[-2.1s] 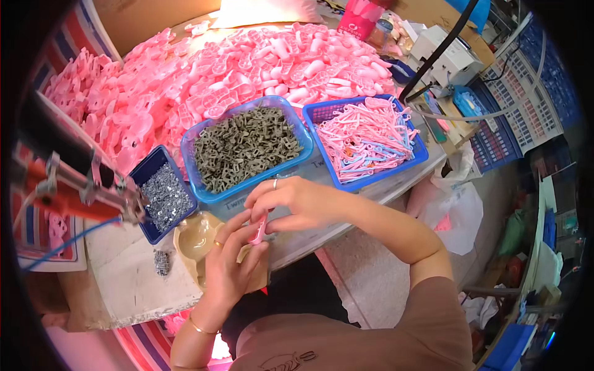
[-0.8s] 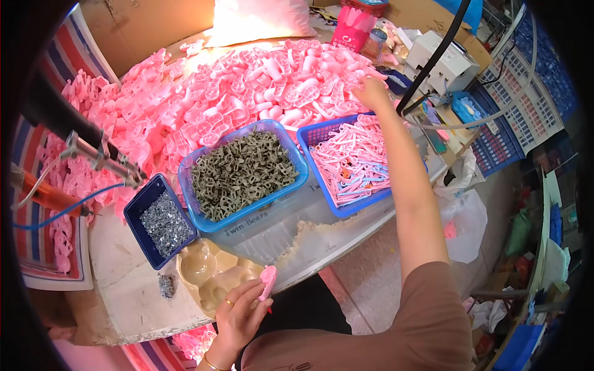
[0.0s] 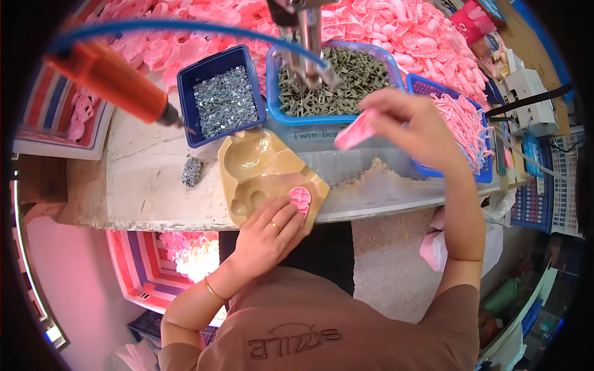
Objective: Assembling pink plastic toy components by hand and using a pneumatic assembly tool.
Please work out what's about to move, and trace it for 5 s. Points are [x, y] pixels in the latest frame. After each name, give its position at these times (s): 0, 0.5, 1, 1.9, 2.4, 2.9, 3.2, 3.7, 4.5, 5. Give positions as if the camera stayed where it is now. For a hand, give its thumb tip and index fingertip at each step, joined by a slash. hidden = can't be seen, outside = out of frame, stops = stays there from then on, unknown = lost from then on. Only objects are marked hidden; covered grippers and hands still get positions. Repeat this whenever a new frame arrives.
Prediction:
pink plastic toy leg: [300, 200] [298, 217] stops
pink plastic toy leg: [357, 131] [266, 211] [264, 217] stops
pink animal-shaped toy body shell: hidden hidden hidden [149, 46] [143, 112] [255, 170] [267, 182] [272, 177] [269, 181] [276, 178]
dark blue bin of screws: [222, 96] [222, 96] [222, 96] [211, 93] [211, 91] [205, 92] stops
left hand: [302, 234]/[300, 215] [228, 226]/[227, 222] [200, 48]/[200, 37] [130, 39]/[130, 29] [109, 124]/[111, 124] [198, 157]/[192, 132] [254, 220]/[233, 169] [275, 222]/[273, 171] [283, 216]/[270, 164] [281, 211]/[275, 165]
right hand: [372, 119]/[368, 108] [264, 204]/[259, 188] [241, 194]/[235, 186] [256, 107]/[243, 94] [241, 126]/[241, 119] [288, 205]/[267, 192] [298, 219]/[280, 195] [310, 212]/[300, 175] [302, 214]/[294, 181] [307, 211]/[305, 180]

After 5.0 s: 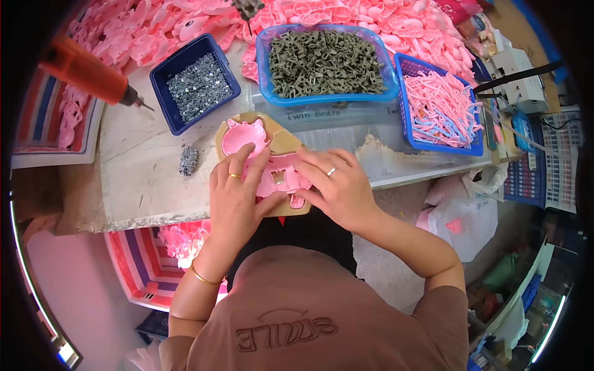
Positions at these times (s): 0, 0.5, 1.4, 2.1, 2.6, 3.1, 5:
small gray plastic connector: hidden hidden [297, 127] [280, 156] [290, 168] [282, 173] [255, 177]
thin pink plastic rod: hidden hidden hidden [414, 105] [304, 166] [295, 172] [277, 171]
left hand: [277, 195]/[267, 150] [278, 199]/[266, 153] [294, 148]/[291, 117] [265, 147]/[276, 142] [282, 155]/[290, 157] [275, 162]/[282, 164] [264, 207]/[259, 182]
right hand: [301, 193]/[297, 162] [362, 58]/[352, 49] [308, 126]/[308, 118] [409, 105]/[413, 102] [311, 174]/[312, 169] [302, 180]/[301, 168] [298, 174]/[301, 168]

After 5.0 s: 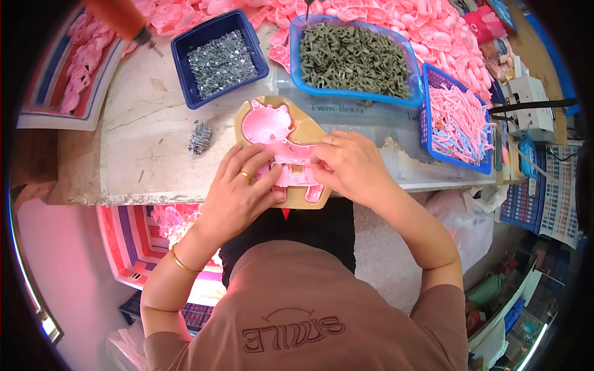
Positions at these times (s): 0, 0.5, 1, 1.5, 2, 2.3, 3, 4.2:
pink animal-shaped toy body shell: [286, 153] [279, 158] [279, 158] [279, 158] [279, 158] [279, 158] [292, 167] [290, 157]
orange electric screwdriver: [119, 15] outside outside outside [298, 11] [310, 29] [356, 42] [398, 69]
left hand: [279, 196]/[278, 170] [226, 117]/[225, 109] [237, 88]/[231, 83] [257, 104]/[248, 99] [276, 136]/[268, 124] [281, 152]/[278, 139] [296, 166]/[295, 151] [308, 181]/[308, 149]
right hand: [319, 168]/[324, 162] [147, 4]/outside [191, 12]/outside [213, 29]/[220, 3] [225, 78]/[224, 40] [239, 100]/[236, 55] [274, 125]/[258, 66] [333, 126]/[328, 81]

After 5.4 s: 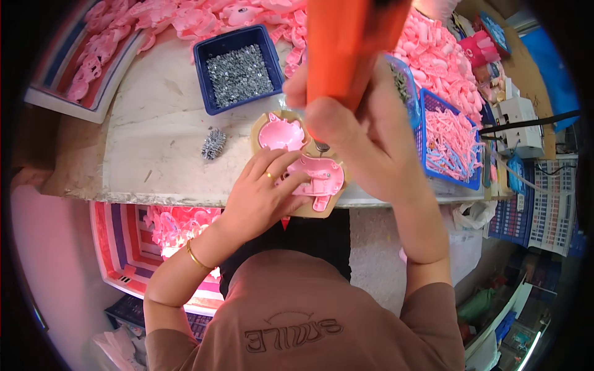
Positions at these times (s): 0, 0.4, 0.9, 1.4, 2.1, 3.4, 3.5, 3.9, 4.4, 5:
orange electric screwdriver: [345, 56] outside stops
black pneumatic screwdriver with blue hose: hidden outside [392, 62] [400, 60] outside stops
pink plastic toy leg: hidden hidden hidden hidden hidden [314, 146] [303, 155] [283, 189] [286, 183] [298, 193]
pink plastic toy leg: hidden hidden hidden hidden hidden hidden hidden [341, 114] [323, 189] [324, 195]
left hand: [301, 199]/[305, 175] [300, 205]/[305, 178] [302, 204]/[303, 180] [300, 206]/[296, 185] [188, 266]/[181, 236] [318, 179]/[328, 156] [306, 187]/[313, 165] [284, 215]/[288, 196] [287, 211]/[292, 190] [196, 35]/[194, 21]

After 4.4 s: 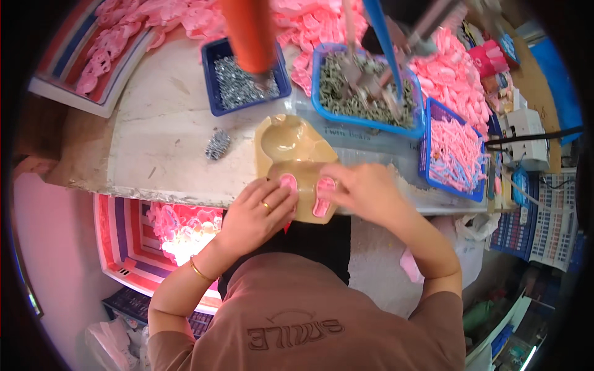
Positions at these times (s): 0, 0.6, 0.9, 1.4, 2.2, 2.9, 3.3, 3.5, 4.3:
pink plastic toy leg: [289, 187] [301, 198] [301, 198] [301, 198] hidden hidden hidden hidden hidden
pink plastic toy leg: [324, 196] [325, 201] [326, 200] [322, 210] stops
pink animal-shaped toy body shell: hidden [213, 29] [189, 36] [222, 147] [304, 171] stops
left hand: [288, 215]/[294, 195] [207, 37]/[205, 23] [178, 53]/[172, 50] [153, 160]/[171, 153] [297, 212]/[303, 160] [299, 207]/[307, 156] [297, 206]/[307, 156] [300, 206]/[304, 159] [319, 180]/[324, 150]
right hand: [321, 194]/[331, 178] [327, 183]/[334, 176] [329, 183]/[336, 178] [267, 168]/[260, 117] [332, 206]/[327, 170] [329, 204]/[330, 173] [328, 205]/[337, 195] [333, 199]/[337, 191] [389, 95]/[388, 98]

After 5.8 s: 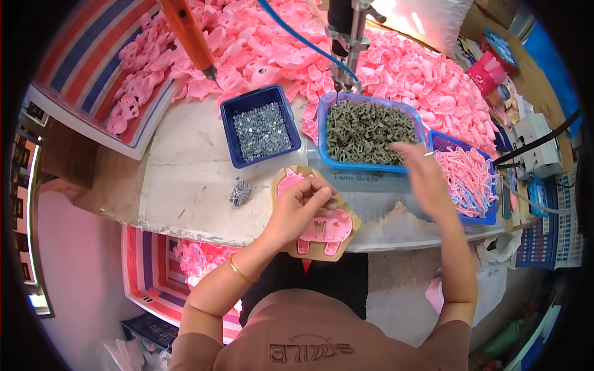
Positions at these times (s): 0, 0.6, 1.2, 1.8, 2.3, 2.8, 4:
orange electric screwdriver: [187, 35] [187, 35] [187, 35] [187, 35] [187, 35] [187, 35] [285, 47]
pink animal-shaped toy body shell: [314, 213] [314, 213] [314, 213] [314, 213] [311, 211] [311, 209] [327, 211]
small gray plastic connector: [330, 200] [323, 207] [318, 216] [303, 223] [303, 222] [301, 221] [317, 219]
thin pink plastic rod: hidden [329, 204] [325, 215] [322, 218] [320, 221] [320, 218] [303, 220]
left hand: [327, 191]/[332, 190] [313, 195]/[319, 198] [309, 199]/[312, 199] [291, 224]/[293, 215] [299, 244]/[301, 229] [295, 242]/[300, 225] [276, 149]/[277, 140]
right hand: [409, 161]/[401, 149] [327, 210]/[336, 205] [325, 222]/[323, 211] [311, 226]/[313, 221] [334, 228]/[336, 219] [334, 224]/[339, 219] [260, 78]/[276, 56]

